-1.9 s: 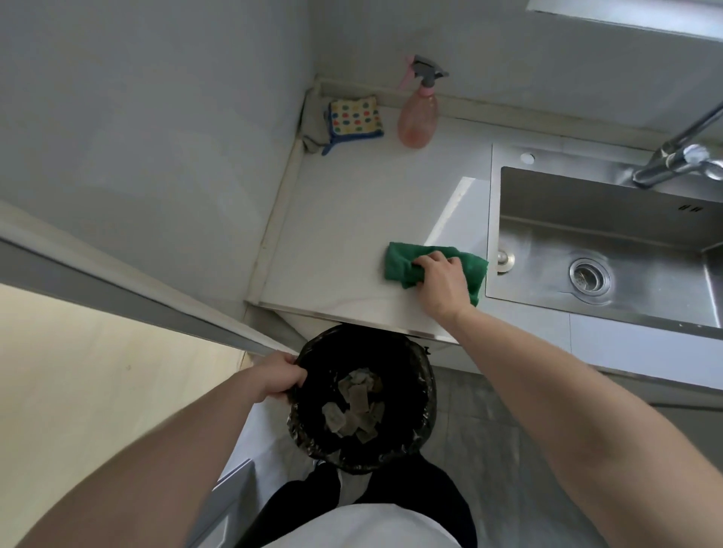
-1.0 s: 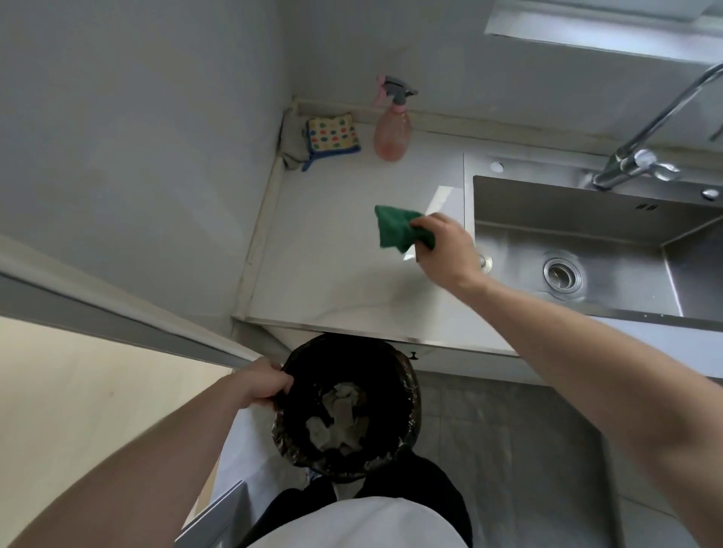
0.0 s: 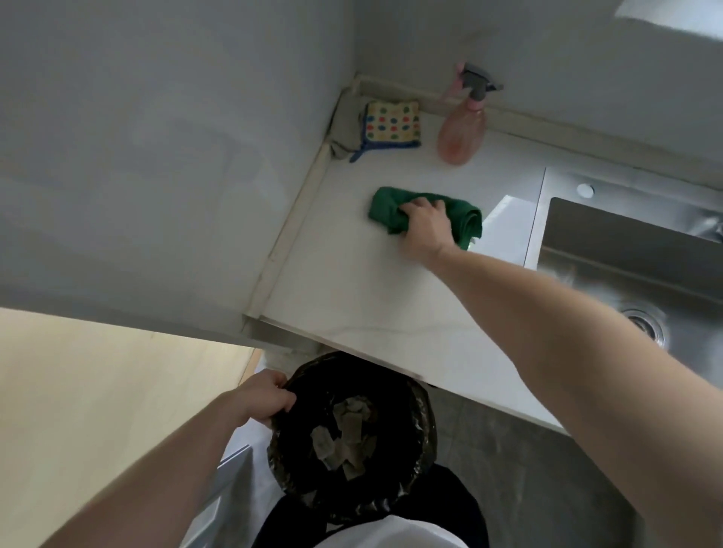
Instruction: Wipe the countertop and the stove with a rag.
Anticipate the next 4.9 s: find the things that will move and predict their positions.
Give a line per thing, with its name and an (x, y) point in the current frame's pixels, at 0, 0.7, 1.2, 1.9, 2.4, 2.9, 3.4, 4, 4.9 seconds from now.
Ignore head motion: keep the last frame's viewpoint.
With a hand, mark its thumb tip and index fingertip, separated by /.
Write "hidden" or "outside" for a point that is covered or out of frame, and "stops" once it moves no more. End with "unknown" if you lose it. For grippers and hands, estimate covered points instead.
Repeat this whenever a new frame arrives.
green rag: (425, 210) (338, 406) (474, 405) (489, 373) (617, 412) (564, 418) (718, 432) outside outside
trash bin with black liner: (352, 435) (343, 446) (365, 466) (417, 470) (475, 499) (511, 530) outside outside outside
left hand: (284, 404)/(285, 401) (280, 418)/(290, 412) (297, 443)/(311, 434) (348, 481)/(350, 464) (403, 501)/(409, 486) (437, 521)/(434, 507) outside/(536, 547) outside outside
right hand: (409, 230)/(402, 209) (362, 419)/(343, 393) (487, 438)/(486, 404) (492, 402)/(472, 375) (633, 434)/(607, 400) (589, 436)/(566, 412) outside/(700, 442) outside outside

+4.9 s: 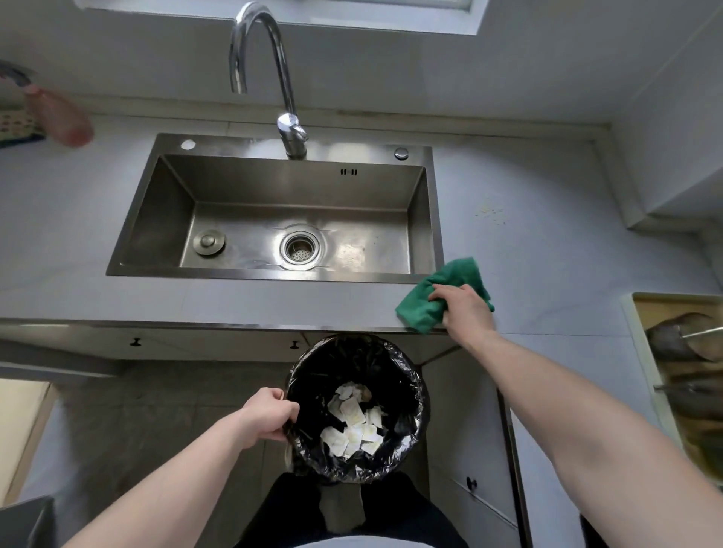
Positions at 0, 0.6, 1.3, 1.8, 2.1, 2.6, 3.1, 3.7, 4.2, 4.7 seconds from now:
green rag: (441, 293) (547, 243) (516, 269) (439, 366) (503, 286) (483, 258) (447, 335) (522, 263) (530, 206) (521, 217)
trash bin with black liner: (357, 408) (413, 402) (424, 397) (433, 402) stops
left hand: (293, 418)/(289, 407) (354, 413)/(350, 404) (368, 412)/(360, 404) (373, 411)/(369, 402) (371, 411)/(366, 400) (372, 407)/(364, 396) (375, 407)/(365, 397) (372, 404)/(367, 394) (369, 401)/(361, 390) (375, 398)/(365, 390)
right hand: (449, 313)/(430, 296) (566, 259)/(558, 240) (521, 283)/(507, 265) (468, 365)/(443, 356) (516, 288)/(502, 278) (490, 269)/(476, 251) (470, 337)/(447, 334) (531, 264)/(520, 257) (559, 217)/(537, 203) (516, 235)/(508, 215)

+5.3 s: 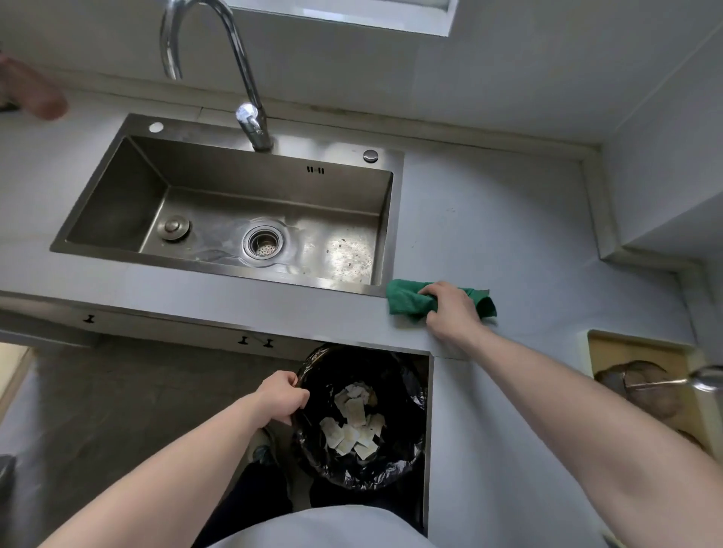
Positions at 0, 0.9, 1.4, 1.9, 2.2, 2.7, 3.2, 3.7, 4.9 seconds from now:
green rag: (427, 298) (433, 276) (419, 281) (381, 347) (368, 365) (412, 308) (353, 400) (394, 306) (471, 267)
right hand: (438, 316)/(420, 296) (448, 295)/(436, 282) (420, 303)/(410, 274) (392, 361)/(369, 347) (395, 377)/(368, 359) (417, 329)/(404, 303) (382, 403)/(362, 399) (414, 329)/(402, 308) (488, 286)/(480, 267)

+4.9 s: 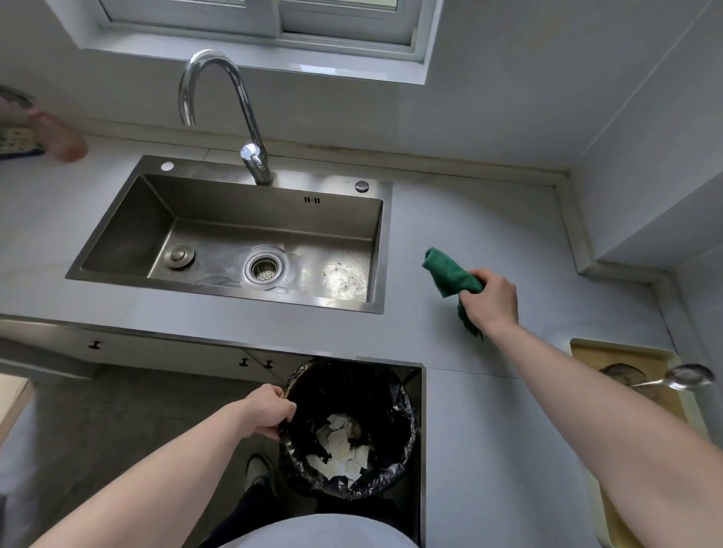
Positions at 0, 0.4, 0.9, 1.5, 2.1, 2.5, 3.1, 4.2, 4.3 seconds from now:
green rag: (453, 279) (467, 224) (453, 209) (433, 230) (402, 300) (363, 369) (426, 298) (446, 303) (452, 319)
left hand: (288, 418)/(290, 410) (285, 411)/(283, 405) (283, 404)/(282, 399) (296, 400)/(294, 396) (297, 405)/(295, 402) (301, 406)/(296, 405) (297, 413)/(298, 412) stops
right hand: (469, 295)/(461, 279) (485, 243)/(477, 231) (463, 216)/(456, 203) (425, 250)/(417, 231) (406, 322)/(390, 306) (387, 382)/(360, 371) (449, 318)/(433, 297) (465, 325)/(455, 305) (474, 337)/(463, 316)

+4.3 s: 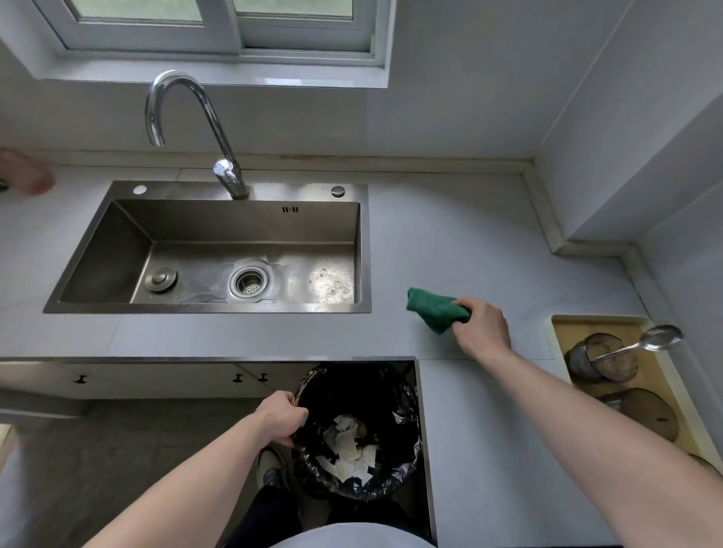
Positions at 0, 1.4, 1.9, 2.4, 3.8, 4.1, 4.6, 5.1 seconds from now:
green rag: (438, 310) (439, 297) (390, 345) (420, 317) (412, 217) (401, 236) (377, 301) (379, 360)
left hand: (300, 421)/(301, 419) (299, 418)/(299, 417) (297, 419)/(298, 419) (295, 422)/(295, 419) (295, 407)/(289, 405) (297, 411)/(292, 409) (297, 413)/(291, 408) (293, 421)/(293, 422)
right hand: (461, 324)/(449, 305) (460, 314)/(451, 296) (407, 366)/(395, 350) (431, 328)/(426, 320) (410, 235)/(404, 217) (406, 261)/(393, 241) (391, 320)/(376, 309) (414, 367)/(391, 353)

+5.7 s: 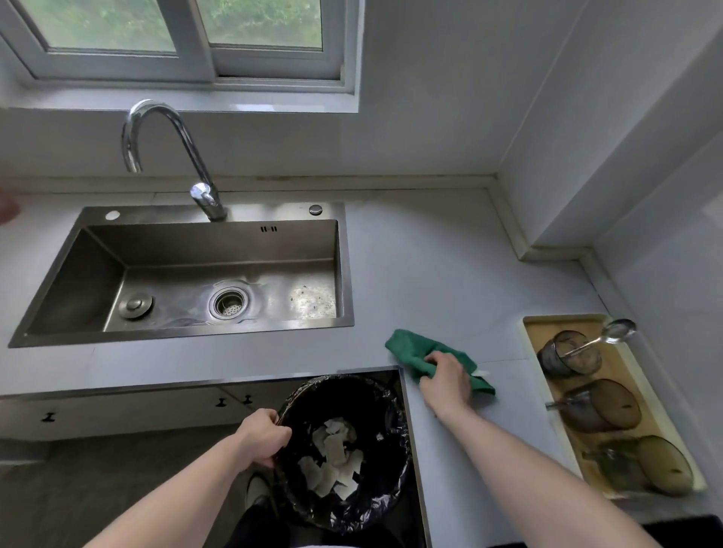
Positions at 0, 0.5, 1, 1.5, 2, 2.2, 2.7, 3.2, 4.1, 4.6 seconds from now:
green rag: (430, 356) (387, 351) (439, 245) (449, 243) (429, 288) (413, 311) (348, 401) (499, 412) (443, 440) (522, 431)
trash bin with black liner: (342, 454) (341, 457) (339, 445) (340, 438) (341, 444) (342, 446) (338, 458) (332, 453) (337, 460) (347, 460)
left hand: (281, 439)/(282, 437) (282, 438)/(283, 436) (279, 429)/(275, 424) (279, 420)/(275, 417) (280, 421)/(279, 420) (280, 425)/(285, 426) (280, 427)/(287, 427) (280, 421)/(288, 422) (293, 422)/(297, 421) (299, 423)/(305, 425)
right hand: (428, 381)/(423, 363) (406, 370)/(395, 352) (455, 261)/(451, 246) (444, 260)/(444, 246) (431, 307)/(424, 290) (422, 331)/(410, 314) (380, 410)/(358, 393) (506, 435)/(503, 416) (456, 476)/(457, 453) (513, 469)/(519, 447)

